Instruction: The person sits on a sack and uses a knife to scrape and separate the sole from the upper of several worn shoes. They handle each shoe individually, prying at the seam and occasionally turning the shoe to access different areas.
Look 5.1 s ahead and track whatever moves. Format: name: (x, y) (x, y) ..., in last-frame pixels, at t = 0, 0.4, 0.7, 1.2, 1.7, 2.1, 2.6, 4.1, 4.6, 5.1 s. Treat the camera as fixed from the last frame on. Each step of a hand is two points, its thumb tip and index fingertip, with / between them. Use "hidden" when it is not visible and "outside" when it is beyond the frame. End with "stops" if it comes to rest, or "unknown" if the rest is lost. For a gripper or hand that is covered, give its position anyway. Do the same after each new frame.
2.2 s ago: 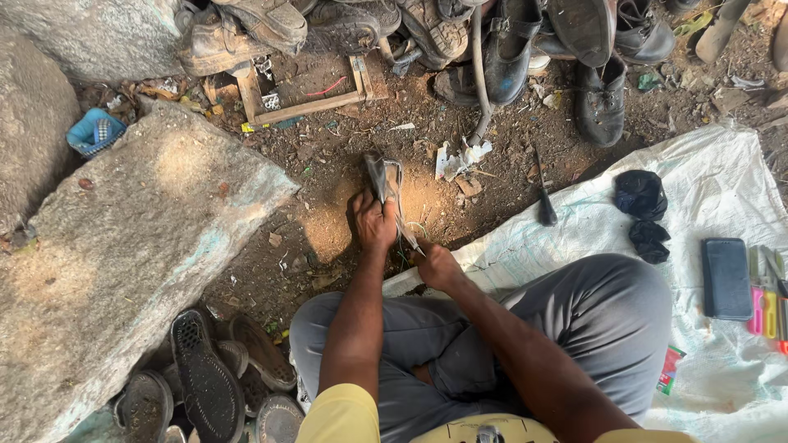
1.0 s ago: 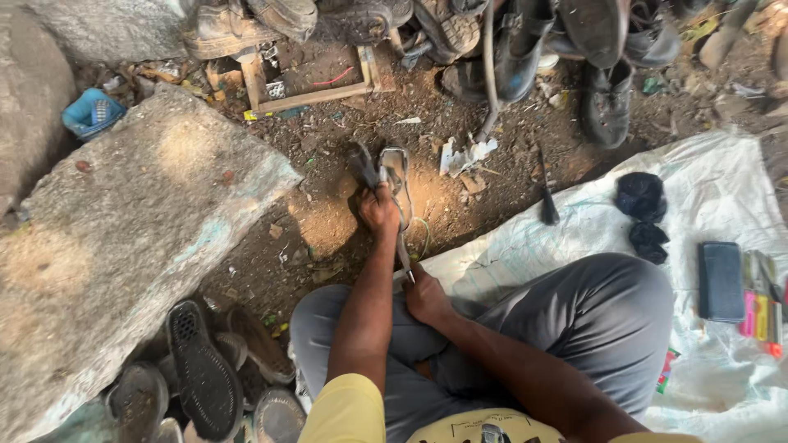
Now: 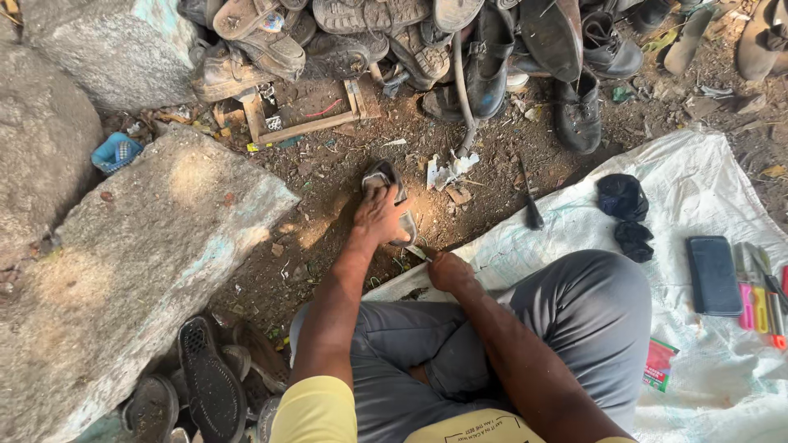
knife: (420, 253) (416, 242) (412, 239) (414, 252) (417, 239) (416, 231) (413, 246) (412, 249) (403, 273) (422, 244)
worn shoe sole with tan inner face: (392, 206) (352, 232) (355, 232) (361, 231) (370, 230) (372, 232) (373, 228) (387, 219) (390, 219) (386, 223)
dark worn shoe upper: (383, 194) (344, 232) (344, 233) (351, 231) (362, 232) (366, 233) (366, 230) (382, 200) (378, 195) (358, 216)
left hand: (404, 240)/(412, 195) (400, 232)/(394, 215) (394, 220)/(393, 219) (397, 212)/(394, 213) (388, 194)/(383, 193) (393, 201)/(384, 200) (393, 194)/(382, 187) (403, 191)/(374, 184) (396, 189)/(372, 187) (374, 219)/(350, 208)
right hand: (434, 255)/(439, 267) (433, 240)/(437, 252) (414, 246)/(417, 247) (417, 264)/(422, 251) (419, 248)/(423, 262) (421, 244)/(424, 247) (413, 257)/(415, 253) (415, 261)/(417, 256) (409, 287)/(409, 275) (434, 248)/(439, 250)

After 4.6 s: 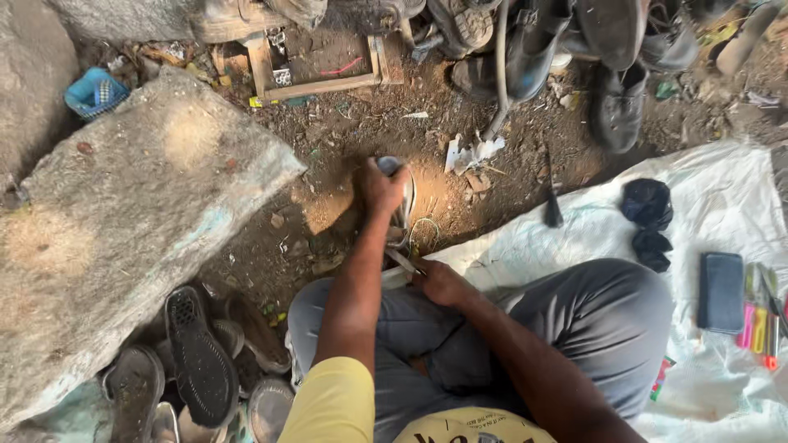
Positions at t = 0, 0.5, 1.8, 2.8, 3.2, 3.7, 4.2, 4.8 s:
knife: (404, 262) (427, 234) (491, 222) (462, 258) (465, 248) (454, 243) (451, 261) (465, 203)
worn shoe sole with tan inner face: (396, 203) (393, 210) (417, 200) (412, 208) (333, 255) outside (95, 386) (107, 380)
dark worn shoe upper: (385, 175) (363, 197) (323, 193) hidden hidden hidden hidden hidden
left hand: (405, 172)/(379, 165) (381, 203)/(355, 187) (366, 189)/(343, 191) (430, 229)/(397, 203) (348, 295)/(308, 273) outside (127, 427)/(84, 434) (403, 205)/(391, 193)
right hand: (409, 278)/(409, 265) (438, 240)/(443, 241) (509, 244)/(506, 228) (486, 268)/(484, 268) (476, 265)/(486, 258) (467, 259)/(465, 238) (465, 279)/(465, 256) (473, 226)/(481, 216)

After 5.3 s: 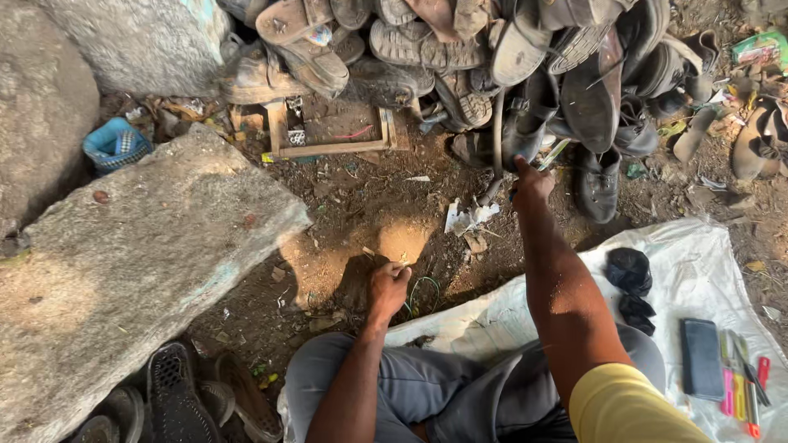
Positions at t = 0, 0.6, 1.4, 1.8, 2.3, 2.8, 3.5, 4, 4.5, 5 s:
knife: (552, 156) (485, 255) (430, 253) (423, 265) (402, 253) (419, 276) (419, 279) (417, 270) stops
black strap shoe with blue spot: (527, 123) (419, 256) (402, 255) (399, 261) (400, 255) (398, 255) (398, 250) (403, 247) (402, 243) (398, 243)
left hand: (407, 270)/(402, 269) (383, 252)/(365, 233) (400, 270)/(391, 266) (407, 278)/(384, 269) (401, 282)/(392, 270) (403, 271)/(394, 264) (404, 266)/(394, 260) (408, 271)/(391, 265) (407, 267)/(392, 263) (401, 261)/(392, 262)
right hand: (520, 159)/(533, 169) (465, 265)/(461, 268) (457, 280)/(454, 263) (443, 294)/(448, 290) (423, 287)/(416, 253) (430, 304)/(428, 267) (435, 305)/(434, 281) (421, 277)/(419, 282) (418, 280)/(418, 282) (417, 284)/(415, 278)

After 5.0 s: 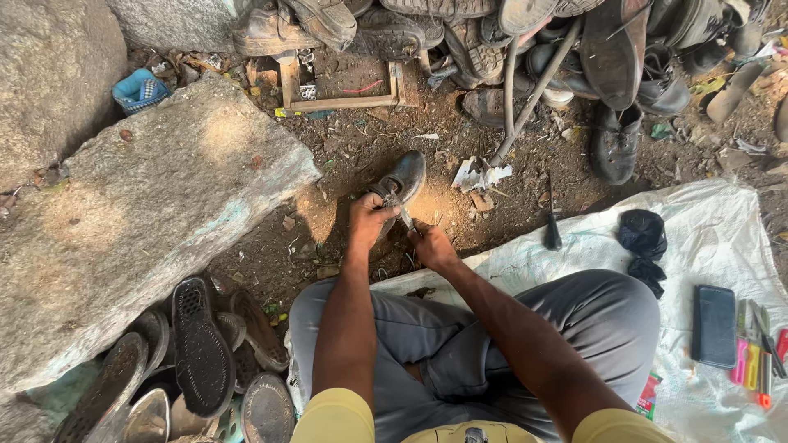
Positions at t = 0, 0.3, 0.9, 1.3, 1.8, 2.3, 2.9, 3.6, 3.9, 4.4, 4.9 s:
knife: (408, 221) (408, 222) (406, 243) (420, 239) (411, 225) (409, 223) (402, 234) (397, 244) (394, 237) (401, 251) (407, 239)
left hand: (398, 211)/(390, 212) (399, 212)/(386, 213) (392, 200)/(383, 196) (389, 200)/(375, 190) (383, 204)/(373, 194) (384, 208)/(375, 196) (393, 204)/(382, 195) (390, 201)/(378, 192) (389, 198)/(379, 192) (402, 224)/(383, 201) (397, 221)/(398, 216)
right hand: (413, 233)/(412, 229) (410, 231)/(407, 227) (411, 262)/(416, 249) (430, 254)/(436, 261) (417, 241)/(423, 226) (419, 237)/(419, 228) (404, 247)/(410, 236) (395, 260)/(399, 243) (394, 253)/(395, 241) (399, 259)/(399, 243) (405, 245)/(408, 249)

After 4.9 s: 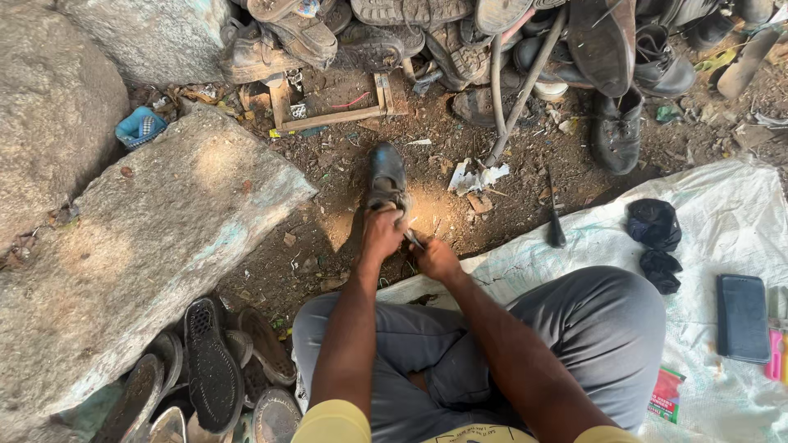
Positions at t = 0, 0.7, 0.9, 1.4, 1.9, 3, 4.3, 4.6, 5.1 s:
black strap shoe with blue spot: (388, 190) (399, 184) (396, 185) (399, 182) (398, 180) (361, 216) (369, 216) (371, 222) (368, 215)
left hand: (403, 223)/(404, 218) (416, 211)/(410, 204) (416, 210)/(412, 201) (422, 207)/(416, 197) (424, 205)/(417, 196) (406, 219)/(408, 213) (414, 206)/(407, 202) (405, 202)/(406, 202) (386, 191)/(391, 192)
right hand: (412, 246)/(416, 249) (418, 250)/(421, 238) (419, 263)/(427, 247) (417, 258)/(422, 244) (412, 255)/(418, 241) (428, 245)/(430, 239) (416, 257)/(421, 246) (414, 258)/(424, 239) (410, 261)/(417, 243)

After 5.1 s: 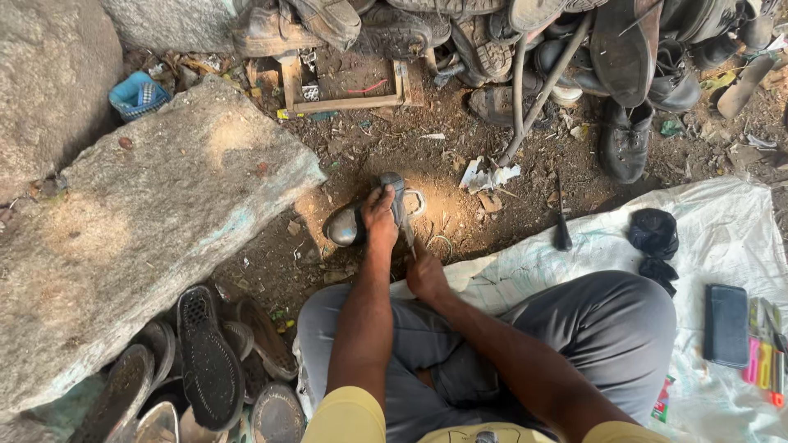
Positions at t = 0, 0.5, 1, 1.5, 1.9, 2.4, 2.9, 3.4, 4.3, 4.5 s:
knife: (410, 241) (411, 242) (424, 232) (422, 240) (419, 249) (415, 254) (416, 260) (418, 258) stops
black strap shoe with blue spot: (367, 212) (372, 213) (393, 212) (401, 214) (402, 215) (401, 209) (395, 210) (396, 202) (407, 197) (403, 199)
left hand: (387, 187)/(392, 189) (393, 226)/(394, 197) (409, 223)/(399, 210) (406, 212)/(401, 210) (408, 210)/(401, 210) (404, 202)/(399, 205) (393, 196)/(389, 196) (391, 188)/(386, 190) (420, 225)/(404, 213) (413, 219)/(407, 215)
right hand: (408, 260)/(416, 242) (415, 262)/(422, 242) (422, 239)/(427, 241) (427, 259)/(433, 244) (424, 270)/(431, 249) (423, 281)/(429, 262) (418, 275)/(423, 265) (425, 283)/(427, 271) (423, 263)/(428, 249) (419, 261)/(424, 248)

